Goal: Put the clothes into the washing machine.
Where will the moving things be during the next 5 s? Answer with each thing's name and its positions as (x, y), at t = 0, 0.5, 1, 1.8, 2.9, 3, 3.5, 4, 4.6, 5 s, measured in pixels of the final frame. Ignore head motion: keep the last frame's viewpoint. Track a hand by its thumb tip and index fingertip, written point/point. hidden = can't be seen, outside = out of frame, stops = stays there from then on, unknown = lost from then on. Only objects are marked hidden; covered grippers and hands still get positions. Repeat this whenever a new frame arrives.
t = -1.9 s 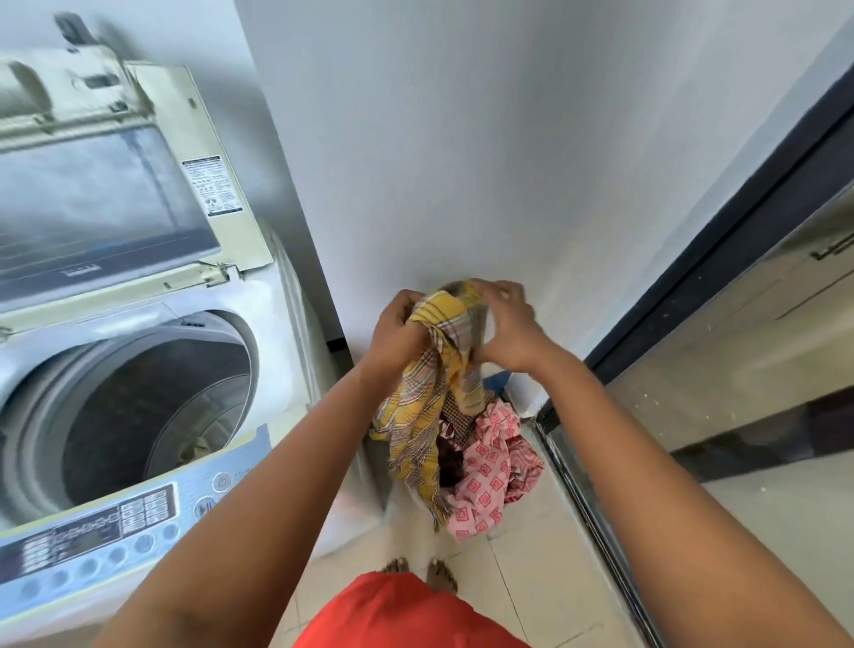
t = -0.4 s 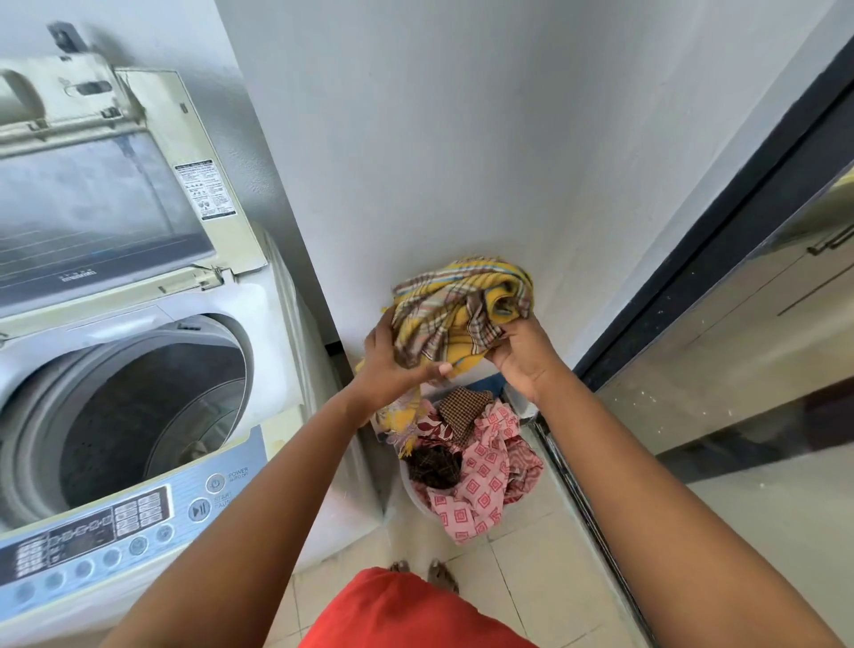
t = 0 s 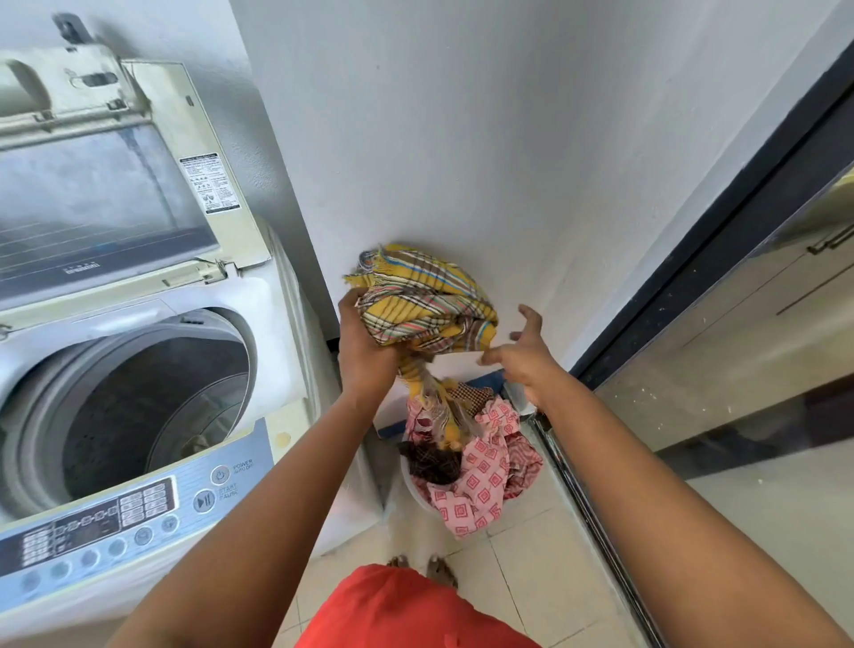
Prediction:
yellow plaid cloth: (424, 307) (459, 308) (470, 316) (369, 317) (209, 413) (211, 418) (197, 427) stops
left hand: (414, 332)/(366, 289) (445, 332)/(391, 263) (449, 373)/(421, 308) (303, 375)/(285, 316) (120, 430)/(116, 397) (122, 427)/(117, 400) (115, 394)/(113, 384) (193, 368)/(196, 357) (364, 342)/(367, 327) (438, 392)/(439, 384)
right hand: (475, 360)/(513, 307) (457, 340)/(469, 307) (466, 359)/(487, 323) (418, 282)/(360, 304) (194, 369)/(185, 391) (195, 369)/(179, 398) (190, 358)/(209, 381) (212, 361)/(216, 361) (410, 362)/(406, 360) (491, 390)/(487, 391)

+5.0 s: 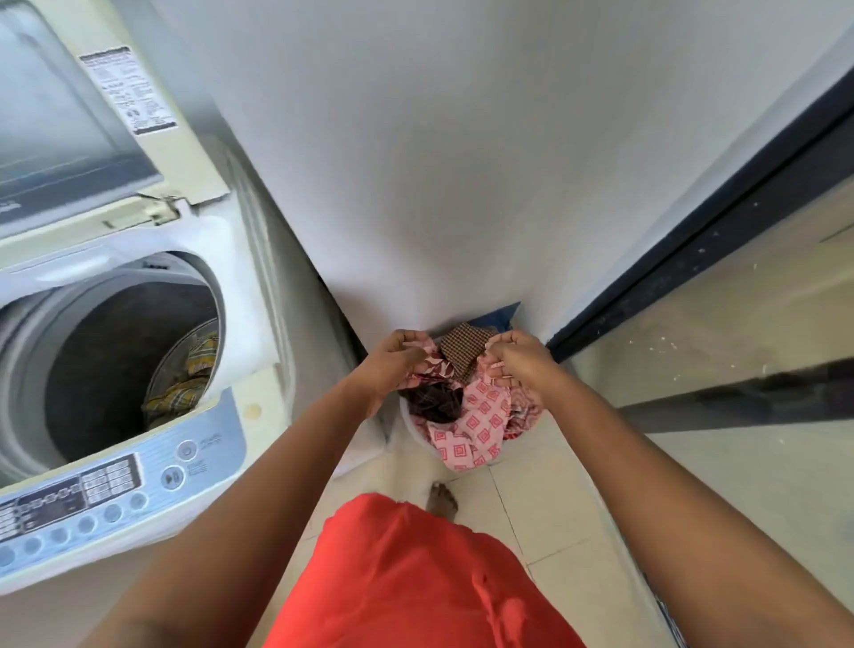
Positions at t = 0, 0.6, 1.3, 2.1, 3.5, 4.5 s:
dark brown plaid cloth: (434, 401) (434, 401) (436, 397) (459, 369) (402, 312) (403, 342)
left hand: (429, 354)/(431, 343) (435, 395)/(433, 387) (433, 402)/(435, 389) (441, 371)/(450, 339) (394, 321)/(359, 297) (392, 337)/(364, 313)
right hand: (491, 348)/(486, 347) (463, 383)/(466, 383) (435, 420)/(438, 412) (474, 377)/(472, 346) (420, 325)/(451, 290) (450, 305)/(456, 305)

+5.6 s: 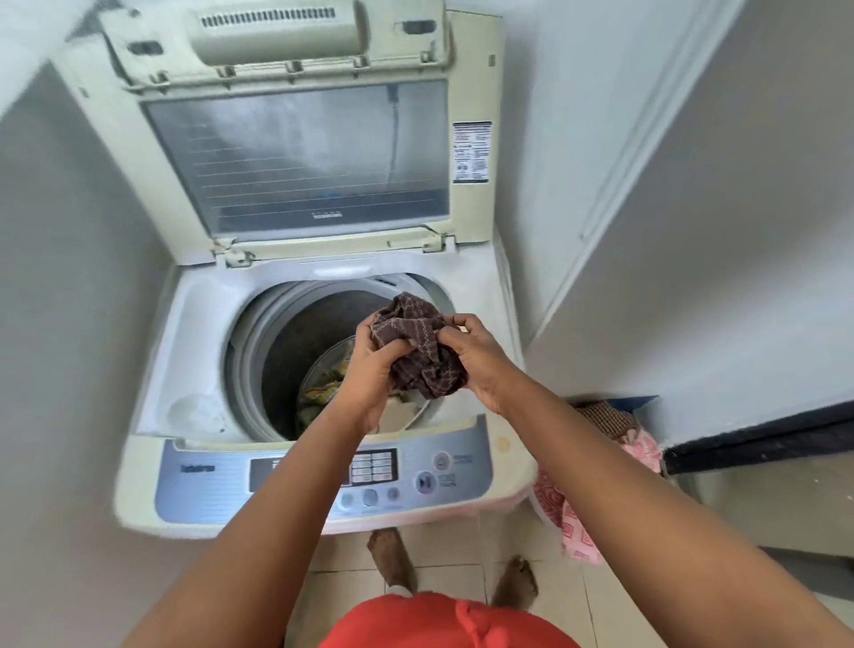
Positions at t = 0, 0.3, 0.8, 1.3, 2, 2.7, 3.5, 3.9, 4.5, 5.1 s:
dark brown plaid cloth: (418, 346) (367, 370) (369, 383) (394, 386) hidden hidden hidden hidden hidden hidden
pink cloth with square pattern: (594, 514) (594, 514) (594, 514) (594, 514) (594, 514) (594, 514) (594, 514) (619, 487) (636, 467) (675, 476)
left hand: (420, 345)/(400, 317) (365, 372)/(355, 349) (366, 396)/(360, 383) (380, 375)/(371, 361) (475, 338)/(480, 339) (664, 423)/(660, 420) (645, 502)/(636, 494) (583, 532)/(580, 511) (600, 528)/(600, 490) (670, 478)/(690, 452)
right hand: (432, 335)/(435, 326) (377, 360)/(382, 351) (378, 380)/(379, 363) (403, 358)/(407, 346) (507, 359)/(501, 356) (727, 445)/(718, 443) (653, 516)/(648, 509) (583, 542)/(581, 531) (593, 505)/(604, 506) (675, 465)/(680, 443)

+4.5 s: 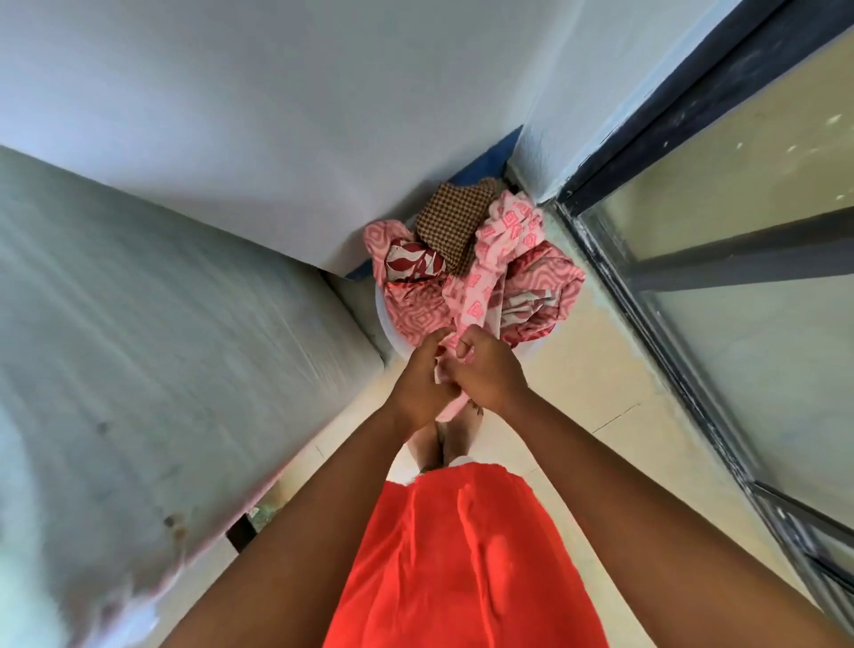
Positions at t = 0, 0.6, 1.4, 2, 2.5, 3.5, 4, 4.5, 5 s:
pink cloth with square pattern: (486, 278) (424, 329) (335, 311) (220, 135) (313, 255) (206, 127) (37, 352) outside outside
left hand: (462, 391)/(453, 334) (405, 413)/(398, 352) unknown
right hand: (447, 364)/(458, 359) (367, 412)/(329, 369) unknown

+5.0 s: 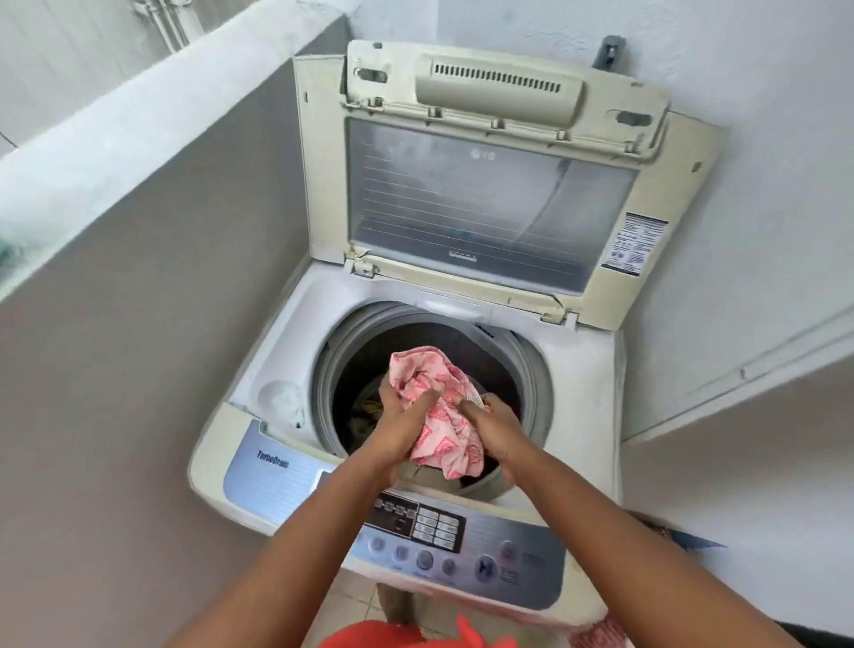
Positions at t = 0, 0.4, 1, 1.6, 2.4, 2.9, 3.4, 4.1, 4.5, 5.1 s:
pink cloth with square pattern: (436, 408) (413, 414) (422, 451) stops
brown and beige checked cloth: (660, 559) (660, 559) (660, 559) (660, 559) (660, 559) (660, 559) (660, 559) (716, 557) (798, 605) outside
left hand: (435, 387)/(400, 372) (402, 402)/(392, 386) (423, 388)/(420, 395) (565, 426)/(567, 426) (746, 578)/(755, 582) (701, 591)/(692, 581) (633, 579)/(635, 569) (724, 600)/(720, 535) (804, 618)/(822, 586) outside/(783, 601)
right hand: (453, 398)/(458, 404) (422, 407)/(429, 404) (447, 422)/(452, 420) (600, 487)/(589, 468) (809, 646)/(802, 626) (711, 623)/(705, 609) (621, 577)/(628, 569) (746, 576)/(733, 563) (823, 640)/outside outside

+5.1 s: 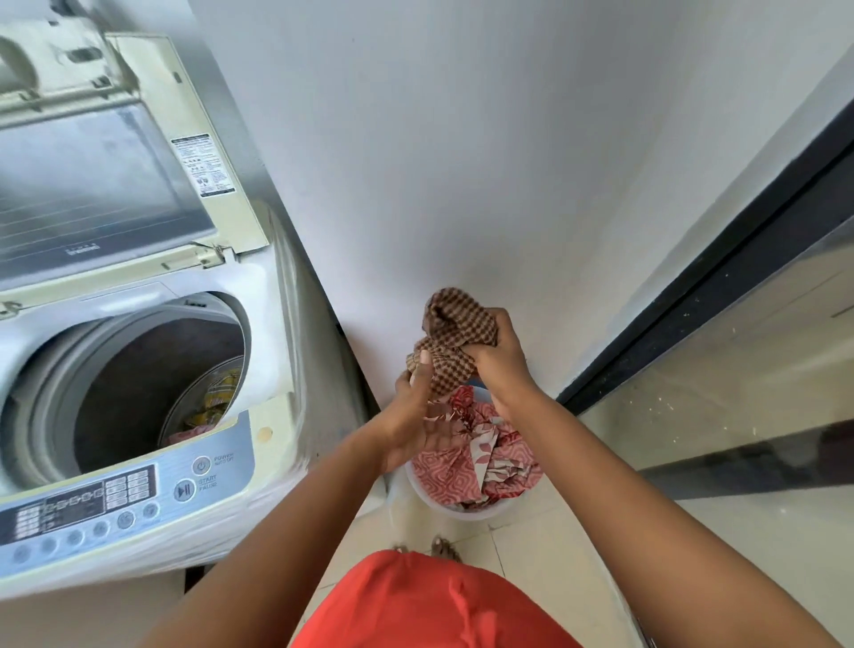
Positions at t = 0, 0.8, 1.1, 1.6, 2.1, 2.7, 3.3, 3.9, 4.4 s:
brown and beige checked cloth: (451, 338) (378, 365) (279, 357) (163, 391) (166, 434) (173, 441) hidden hidden hidden
left hand: (434, 349)/(431, 368) (374, 354)/(362, 346) (266, 359)/(260, 346) (154, 391)/(155, 382) (140, 432)/(150, 420) (139, 404)/(154, 398) (292, 348)/(302, 339) (434, 418)/(442, 408) (455, 482)/(454, 457)
right hand: (461, 345)/(469, 319) (385, 361)/(383, 349) (284, 348)/(283, 333) (149, 372)/(172, 361) (176, 418)/(182, 401) (184, 389)/(178, 384) (335, 352)/(324, 349) (498, 413)/(492, 399) (471, 477)/(474, 457)

